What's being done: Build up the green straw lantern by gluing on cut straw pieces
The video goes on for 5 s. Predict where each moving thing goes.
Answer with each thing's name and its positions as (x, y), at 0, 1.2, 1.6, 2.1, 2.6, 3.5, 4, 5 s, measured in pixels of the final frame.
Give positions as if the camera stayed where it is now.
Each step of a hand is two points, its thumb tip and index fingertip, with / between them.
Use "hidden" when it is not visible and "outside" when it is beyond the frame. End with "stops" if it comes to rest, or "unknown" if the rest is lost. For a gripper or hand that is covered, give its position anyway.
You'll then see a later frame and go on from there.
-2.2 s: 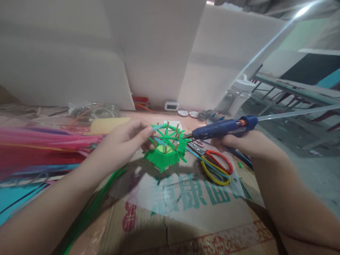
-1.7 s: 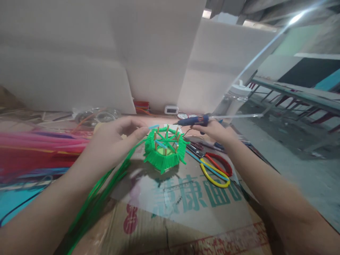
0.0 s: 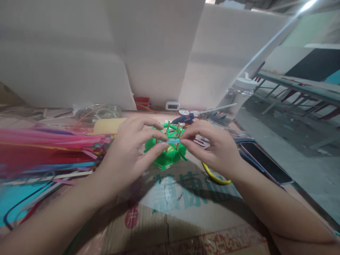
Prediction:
short light blue straw piece: (173, 141) (169, 142) (169, 141) (170, 143) (170, 142) (169, 143) (165, 144) (165, 144)
left hand: (168, 143)/(167, 138) (167, 146)/(165, 140) (164, 140)/(164, 141) (164, 141)/(166, 135) (164, 141)/(165, 136) (164, 141)/(165, 136) (155, 133)/(159, 122) (154, 141)/(149, 157)
right hand: (182, 139)/(183, 142) (178, 139)/(178, 143) (178, 139)/(176, 142) (195, 126)/(198, 128) (178, 150)/(175, 141) (166, 166)/(170, 134) unknown

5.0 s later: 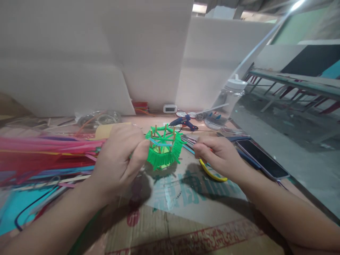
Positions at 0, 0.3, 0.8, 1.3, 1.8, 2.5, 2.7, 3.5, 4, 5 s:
short light blue straw piece: (161, 145) (163, 145) (168, 146) (169, 145) (168, 146) (165, 144) (162, 145) stops
left hand: (149, 142)/(145, 156) (162, 149)/(160, 150) (162, 148)/(165, 144) (163, 148)/(165, 146) (163, 149)/(166, 144) (156, 146)/(164, 137) (150, 141)/(158, 132) (140, 127)/(140, 141) (176, 159)/(175, 158) (136, 141)/(130, 157)
right hand: (191, 145)/(197, 159) (182, 147)/(184, 151) (172, 149)/(168, 149) (171, 149)/(167, 150) (170, 149)/(167, 150) (176, 152)/(168, 150) (176, 152)/(169, 145) (189, 140)/(196, 142) (179, 163)/(168, 160) (214, 131)/(213, 140)

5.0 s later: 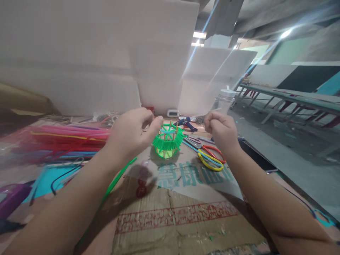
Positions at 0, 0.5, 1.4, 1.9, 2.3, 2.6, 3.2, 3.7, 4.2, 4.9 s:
left hand: (153, 120)/(148, 131) (181, 139)/(179, 137) (171, 132)/(172, 129) (171, 132)/(170, 131) (170, 133)/(172, 130) (170, 133)/(172, 131) (169, 134)/(172, 131) (169, 133)/(171, 129) (171, 133)/(172, 130) (157, 130)/(155, 122)
right hand: (206, 121)/(206, 127) (184, 131)/(182, 123) (174, 136)/(170, 136) (172, 136)/(170, 138) (172, 136)/(170, 137) (172, 136)/(169, 137) (172, 136)/(169, 137) (173, 136)/(170, 137) (173, 135)/(171, 136) (184, 137)/(181, 132)

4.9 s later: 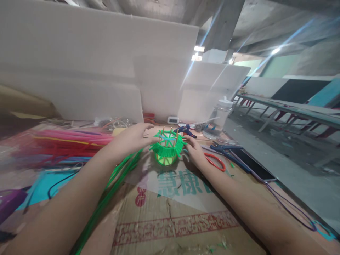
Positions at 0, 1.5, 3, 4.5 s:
left hand: (159, 137)/(157, 129) (170, 140)/(174, 137) (172, 140)/(173, 139) (171, 141)/(174, 141)
right hand: (184, 144)/(181, 139) (176, 143)/(173, 142) (172, 144)/(171, 145) (173, 145)/(171, 144)

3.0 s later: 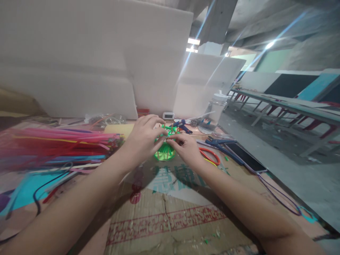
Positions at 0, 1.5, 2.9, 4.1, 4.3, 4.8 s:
left hand: (166, 136)/(167, 135) (165, 137)/(169, 137) (165, 136)/(171, 131) (165, 137)/(169, 134) (163, 134)/(166, 129) (149, 125)/(148, 133)
right hand: (167, 140)/(166, 141) (168, 141)/(166, 140) (168, 140)/(166, 140) (169, 139)/(167, 141) (172, 135)/(172, 137) (199, 119)/(202, 129)

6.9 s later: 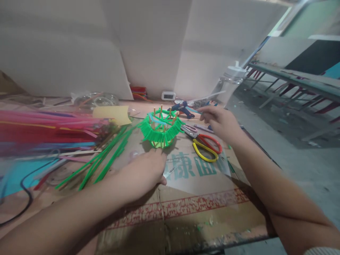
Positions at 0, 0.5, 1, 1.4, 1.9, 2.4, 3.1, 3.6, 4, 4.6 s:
green straw lantern: (161, 128) (161, 128) (161, 128) (161, 128) (163, 128) (166, 135) stops
short light blue straw piece: hidden (188, 126) (186, 142) (192, 122) (171, 120) (166, 129) (163, 126) (163, 128) (167, 126) (166, 128)
right hand: (207, 117)/(196, 112) (193, 128)/(196, 134) (179, 148)/(188, 151) (198, 122)/(188, 125) (179, 117)/(176, 119) (177, 126)/(172, 127) (175, 126)/(163, 128) (174, 127)/(163, 129) (178, 128)/(172, 125) (177, 127)/(175, 129)

